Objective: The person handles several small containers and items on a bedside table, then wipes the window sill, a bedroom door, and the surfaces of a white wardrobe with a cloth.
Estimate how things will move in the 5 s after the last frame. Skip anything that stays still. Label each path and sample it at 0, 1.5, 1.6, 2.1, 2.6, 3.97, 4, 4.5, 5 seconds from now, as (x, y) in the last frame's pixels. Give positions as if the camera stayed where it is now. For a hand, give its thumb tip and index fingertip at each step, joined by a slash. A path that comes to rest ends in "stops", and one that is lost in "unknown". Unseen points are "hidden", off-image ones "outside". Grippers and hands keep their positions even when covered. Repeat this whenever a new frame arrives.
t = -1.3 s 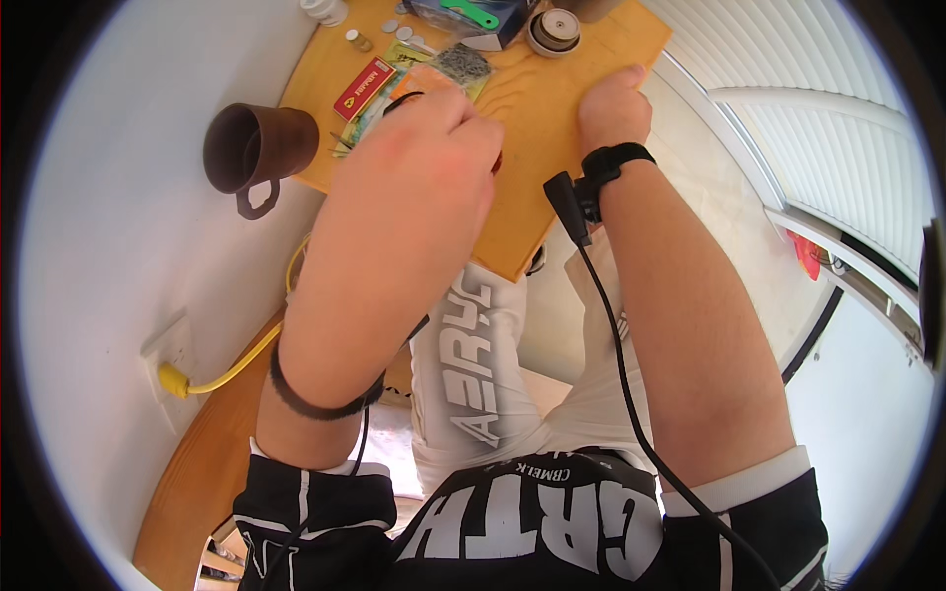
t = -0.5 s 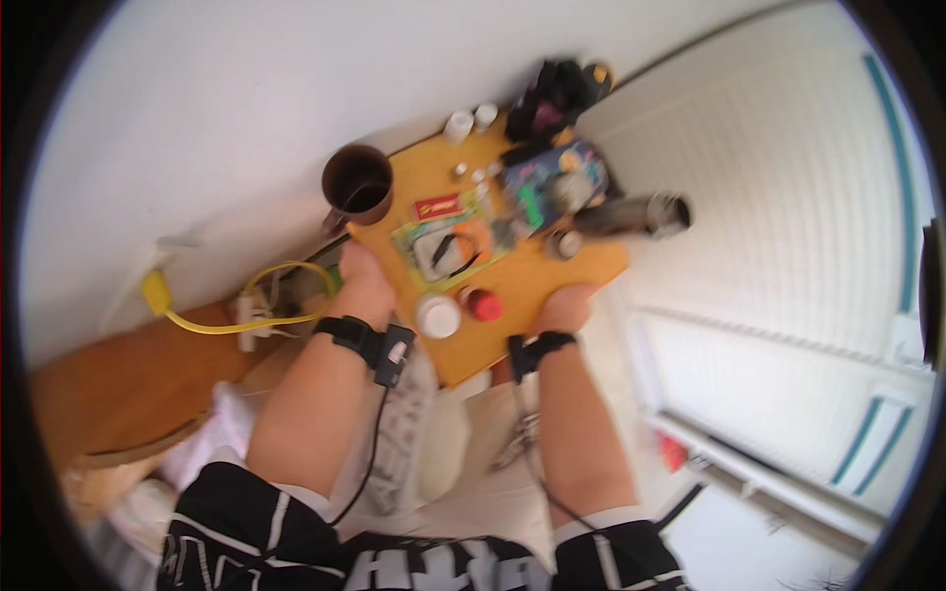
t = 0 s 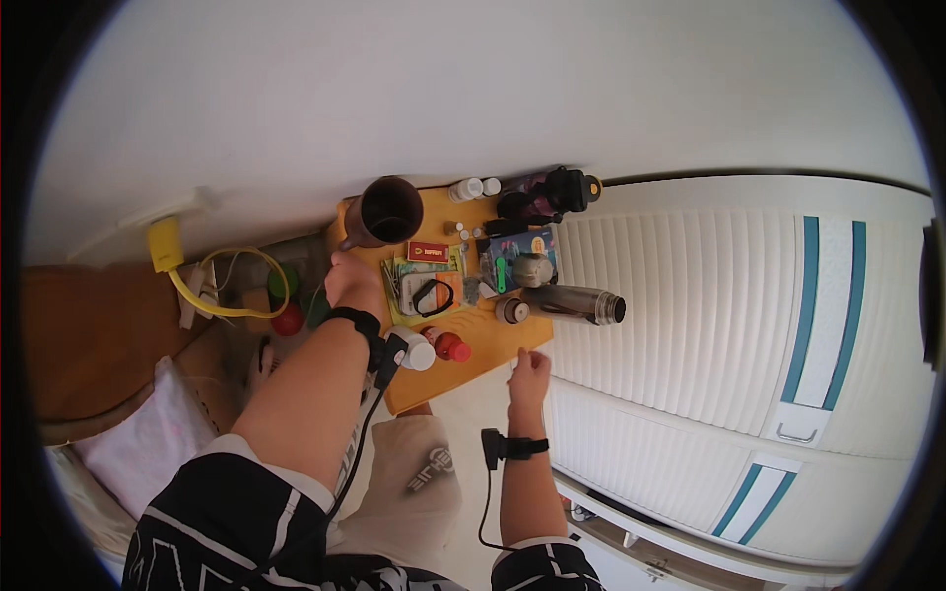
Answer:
dark bottle with white cap: (489, 188) (489, 188) (489, 188) (485, 252) (453, 334) (462, 340) stops
small red box: (427, 251) (427, 251) (427, 251) (427, 251) (427, 251) hidden hidden (429, 239) (382, 370)
left hand: (337, 256)/(346, 268) (306, 263)/(325, 277) (304, 265)/(323, 280) (305, 258)/(311, 274) (304, 261)/(324, 277) (426, 277)/(421, 268) (424, 262)/(421, 254) (429, 256)/(437, 228) (375, 384)/(379, 366)
right hand: (520, 350)/(528, 350) (463, 311)/(468, 280) (463, 250)/(474, 227) (485, 258)/(495, 253) (464, 336)/(475, 311) (423, 371)/(448, 360) (420, 373)/(447, 363) (394, 430)/(411, 422) (367, 438)/(377, 430)

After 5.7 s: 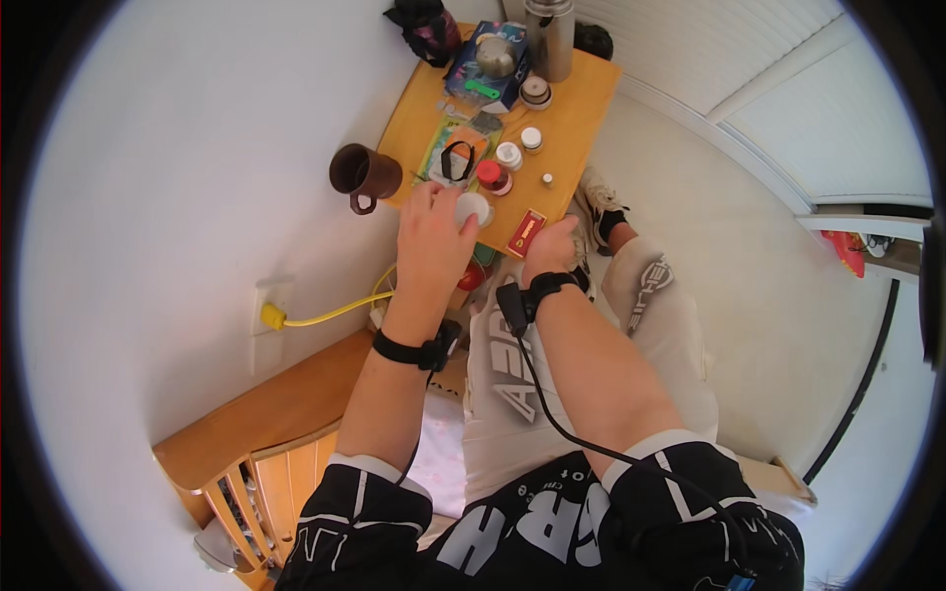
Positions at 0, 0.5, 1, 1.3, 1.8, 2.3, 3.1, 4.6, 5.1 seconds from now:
red-capped bottle: (494, 177) (494, 177) (494, 177) (494, 177) (500, 179) (400, 113) (390, 110) stops
large white bottle: (473, 211) (421, 183) (397, 144) (394, 141) (382, 137) stops
small white bottle: (508, 155) (508, 155) (508, 155) (508, 155) (508, 155) (508, 155) (499, 153) (403, 94) (403, 94)
dark bottle with white cap: (531, 139) (531, 139) (531, 139) (531, 139) (531, 139) (531, 139) (531, 139) (531, 139) (414, 82)
left hand: (472, 211)/(458, 189) (416, 194)/(410, 163) (377, 144)/(380, 136) (374, 140)/(381, 131) (501, 186)/(494, 170) (396, 101)/(387, 93) (488, 149)/(486, 132) (433, 206)/(444, 213) (421, 225)/(448, 220)
right hand: (576, 217)/(545, 227) (578, 214)/(555, 234) (573, 215)/(548, 227) (576, 218)/(545, 229) (575, 219)/(547, 230) (575, 220)/(546, 229) (577, 218)/(552, 229) (541, 122)/(555, 109) (428, 83)/(420, 68)

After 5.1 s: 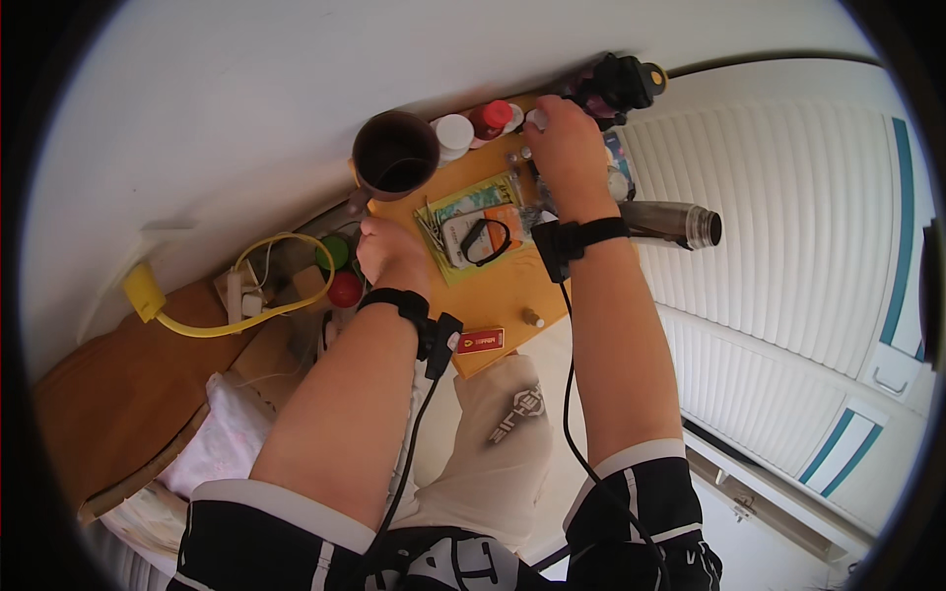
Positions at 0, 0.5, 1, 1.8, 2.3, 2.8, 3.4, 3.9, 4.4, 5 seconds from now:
red-capped bottle: (489, 120) (489, 120) (489, 120) (489, 120) (489, 120) (489, 120) (489, 120) (489, 120) (481, 123) (529, 289)
large white bottle: (451, 136) (451, 136) (451, 136) (451, 136) (451, 136) (451, 136) (511, 171) (473, 300) stops
tiny glass vial: (534, 318) (534, 318) (534, 318) (529, 233) (523, 176) (495, 165) stops
small red box: (480, 340) (480, 340) (509, 252) (455, 188) stops
left hand: (362, 225)/(385, 235) (376, 220)/(395, 232) (368, 221)/(393, 228) (376, 218)/(393, 227) (373, 222)/(398, 226) (376, 220)/(397, 226) (375, 222)/(396, 229) (376, 219)/(398, 223) stops
right hand: (532, 124)/(542, 103) (524, 313)/(527, 281) (509, 273)/(520, 244) (532, 304)/(551, 284) (518, 186)/(523, 168) (514, 174)/(518, 148) (517, 208)/(537, 166) (488, 327)/(493, 289) (492, 118)/(508, 98) (543, 298)/(558, 277)

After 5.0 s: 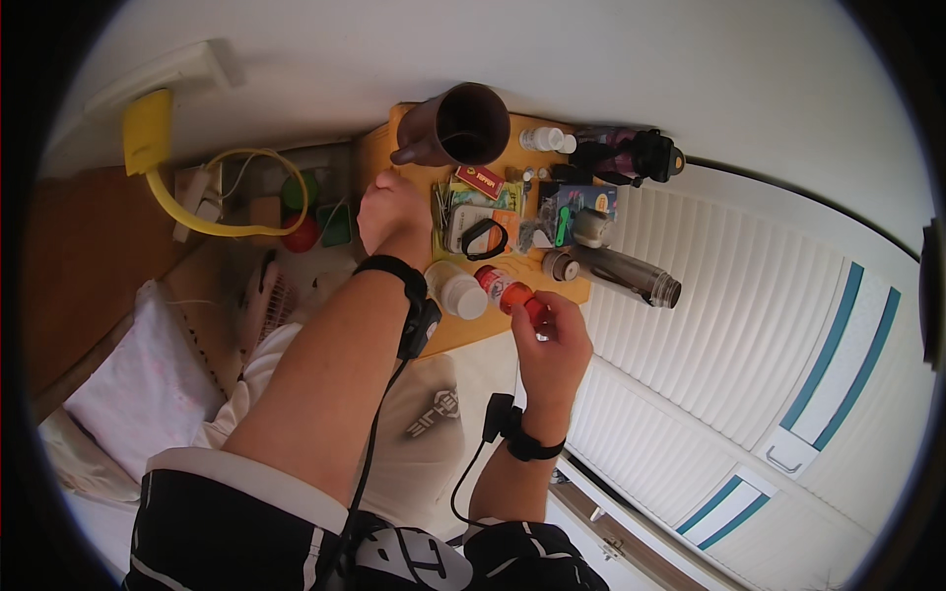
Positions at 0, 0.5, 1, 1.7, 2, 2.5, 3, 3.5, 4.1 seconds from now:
red-capped bottle: (511, 295) (493, 284) stops
small white bottle: (541, 139) (541, 139) (541, 142) (513, 272) stops
dark bottle with white cap: (566, 143) (566, 143) (566, 143) (566, 143) (552, 146) (560, 272) (533, 267) stops
small red box: (479, 180) (479, 180) (479, 180) (479, 180) (479, 180) (479, 180) (479, 180) (493, 187) (528, 213)
left hand: (379, 176)/(392, 189) (380, 176)/(392, 190) (379, 179)/(391, 194) (380, 176)/(391, 189) (379, 179)/(391, 192) (375, 179)/(387, 193) (359, 165)/(368, 181) (471, 182)/(482, 171) (501, 219)/(508, 196)
right hand: (518, 307)/(538, 293) (525, 278)/(548, 261) (550, 165)/(568, 149) (518, 291)/(532, 263) (569, 161)/(584, 149) (561, 281)/(576, 263) (522, 308)/(544, 287) (344, 366)/(348, 358) (367, 369)/(366, 367)

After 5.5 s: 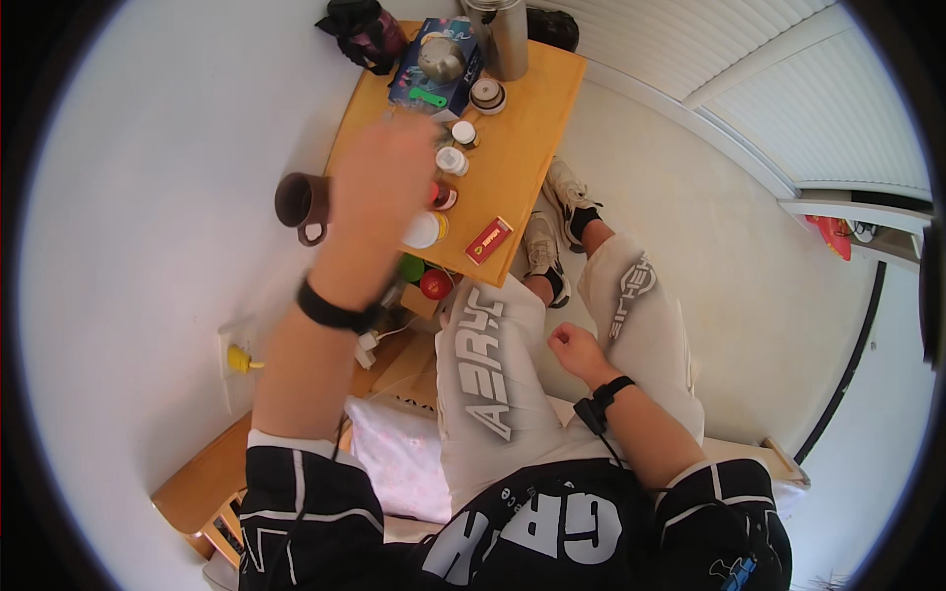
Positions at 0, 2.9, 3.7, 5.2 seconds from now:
red-capped bottle: (442, 195) (442, 195) (442, 195) (330, 130)
large white bottle: (424, 229) (424, 229) (415, 237) (310, 160)
left hand: (435, 152)/(434, 144) outside (363, 233)/(373, 246) (363, 231)/(371, 244)
right hand: (552, 340)/(555, 338) (577, 365)/(578, 369) (438, 239)/(422, 220) (354, 112)/(352, 89)

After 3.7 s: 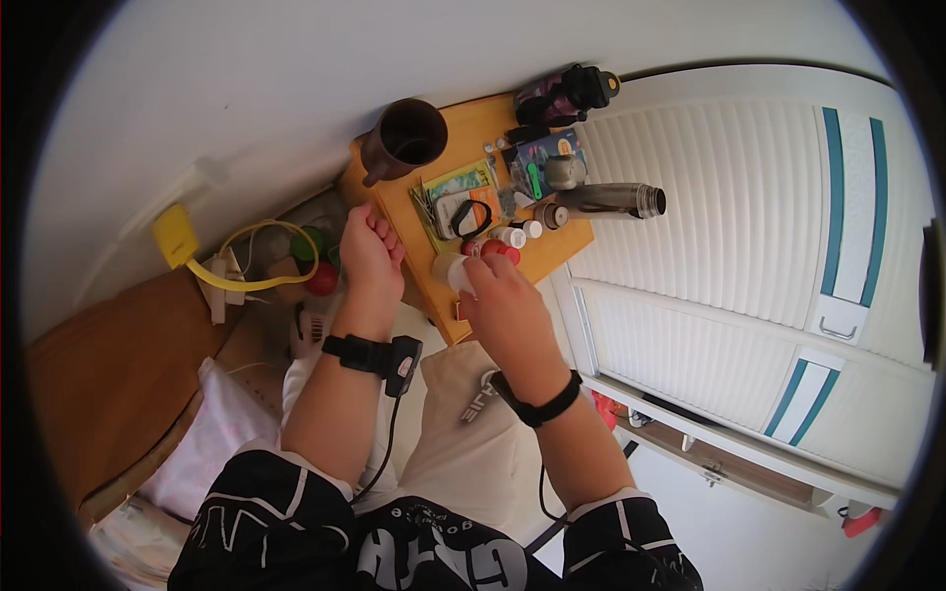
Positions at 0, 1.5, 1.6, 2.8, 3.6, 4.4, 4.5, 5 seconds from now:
red-capped bottle: (495, 251) (507, 136) (502, 130) (468, 105) stops
large white bottle: (455, 272) (445, 116) stops
small white bottle: (508, 236) (508, 236) (508, 236) hidden (507, 241) (486, 112) stops
dark bottle with white cap: (528, 229) (528, 229) (528, 229) (528, 229) (528, 229) (528, 229) (528, 229) (535, 196)
black fitness band: (471, 219) (471, 219) (471, 219) (462, 188) (459, 210) stops
left hand: (367, 204)/(366, 224) (359, 197)/(357, 216) (362, 196)/(360, 216) (353, 195)/(351, 214) (356, 193)/(355, 214) (354, 194)/(352, 212) (353, 194)/(351, 213) (363, 201)/(372, 208)
right hand: (475, 291)/(475, 267) (519, 143)/(535, 127) (515, 130)/(531, 115) (476, 209)/(463, 199) (512, 250)/(521, 230) (523, 135)/(533, 114) (534, 142)/(546, 122) (540, 202)/(555, 185)

